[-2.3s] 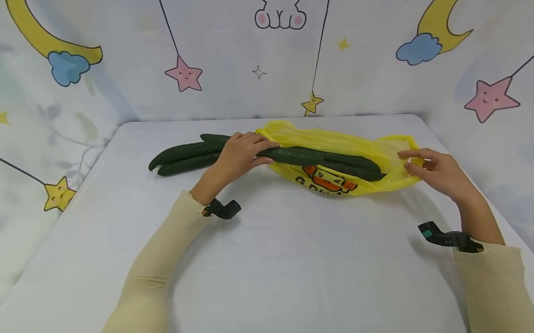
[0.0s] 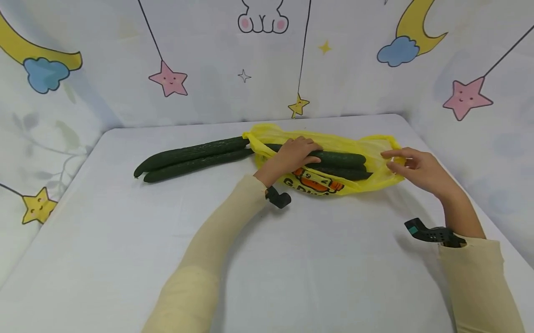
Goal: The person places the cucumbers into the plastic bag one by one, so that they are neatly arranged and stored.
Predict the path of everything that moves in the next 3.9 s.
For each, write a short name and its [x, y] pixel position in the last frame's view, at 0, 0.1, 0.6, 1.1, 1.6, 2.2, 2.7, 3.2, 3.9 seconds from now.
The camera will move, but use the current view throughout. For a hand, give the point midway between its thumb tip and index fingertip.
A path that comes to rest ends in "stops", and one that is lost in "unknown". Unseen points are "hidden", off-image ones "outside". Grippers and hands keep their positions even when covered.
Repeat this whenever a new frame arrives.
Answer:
left hand: [324, 155] [324, 155] [318, 158] [314, 159] [308, 164] [289, 165] [267, 166] [249, 155] [223, 145]

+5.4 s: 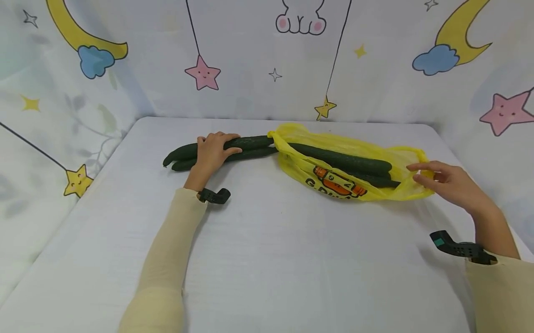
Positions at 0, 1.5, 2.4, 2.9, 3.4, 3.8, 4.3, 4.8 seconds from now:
long curved cucumber: [216, 146] hidden [228, 152] [256, 142] [297, 138] [324, 146] [354, 154] [377, 154]

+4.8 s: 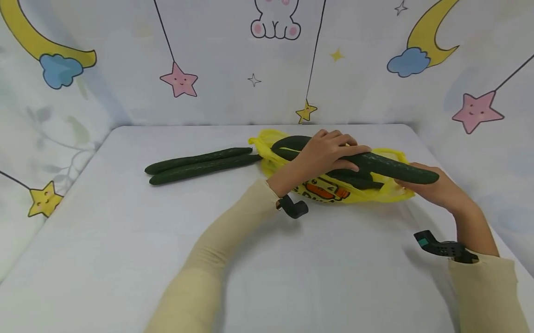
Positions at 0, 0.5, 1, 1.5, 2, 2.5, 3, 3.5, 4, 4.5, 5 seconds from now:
long curved cucumber: [355, 158] [350, 162] [333, 165] [326, 167] [324, 167] [323, 170] [322, 174] stops
left hand: [367, 160] [363, 164] [348, 165] [342, 168] [340, 167] [335, 170] [327, 175] [312, 174] [299, 173] [283, 173] [262, 174]
right hand: [401, 179] [404, 178] [407, 169] [408, 169] [406, 171] [405, 171] [402, 172] [399, 174] stops

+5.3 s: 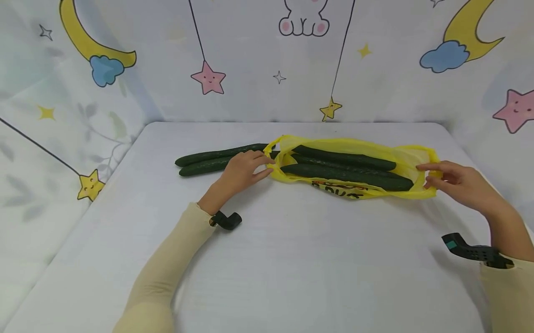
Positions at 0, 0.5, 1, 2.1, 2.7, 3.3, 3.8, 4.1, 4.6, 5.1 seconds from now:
slender dark green cucumber: [229, 163] [229, 163] [229, 161] [230, 160] [232, 153] [238, 145] [250, 147] [258, 152] [276, 157] [295, 159]
left hand: [275, 167] [252, 160] [243, 160] [245, 158] [244, 151] [249, 144] [261, 147] [269, 153] [288, 158] [308, 161]

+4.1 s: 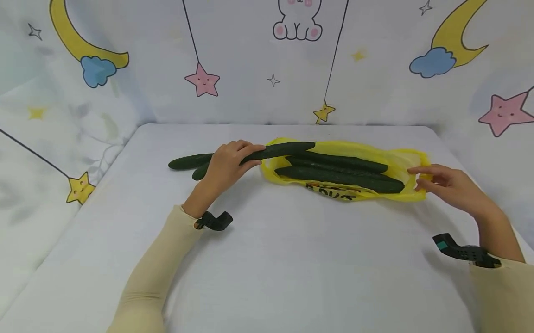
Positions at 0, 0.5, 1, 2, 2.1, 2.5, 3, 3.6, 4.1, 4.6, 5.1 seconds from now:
slender dark green cucumber: [253, 154] [270, 159] [288, 161] [327, 167] [329, 167] [336, 166] stops
left hand: [264, 155] [283, 160] [302, 163] [344, 169] [347, 170] [352, 168] [347, 167] [338, 166] [324, 169] [305, 169] [282, 164]

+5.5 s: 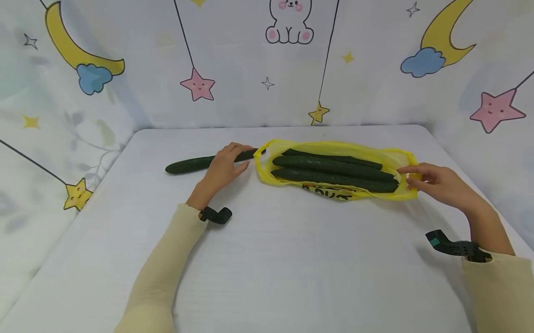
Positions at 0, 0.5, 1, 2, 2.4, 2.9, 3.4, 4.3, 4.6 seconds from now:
tapered dark green cucumber: [215, 161] [215, 161] [213, 161] [214, 159] [220, 155] [225, 147] [233, 143] [272, 144] [289, 144]
left hand: [252, 156] [239, 158] [230, 158] [228, 155] [232, 150] [235, 144] [243, 141] [282, 143] [300, 143]

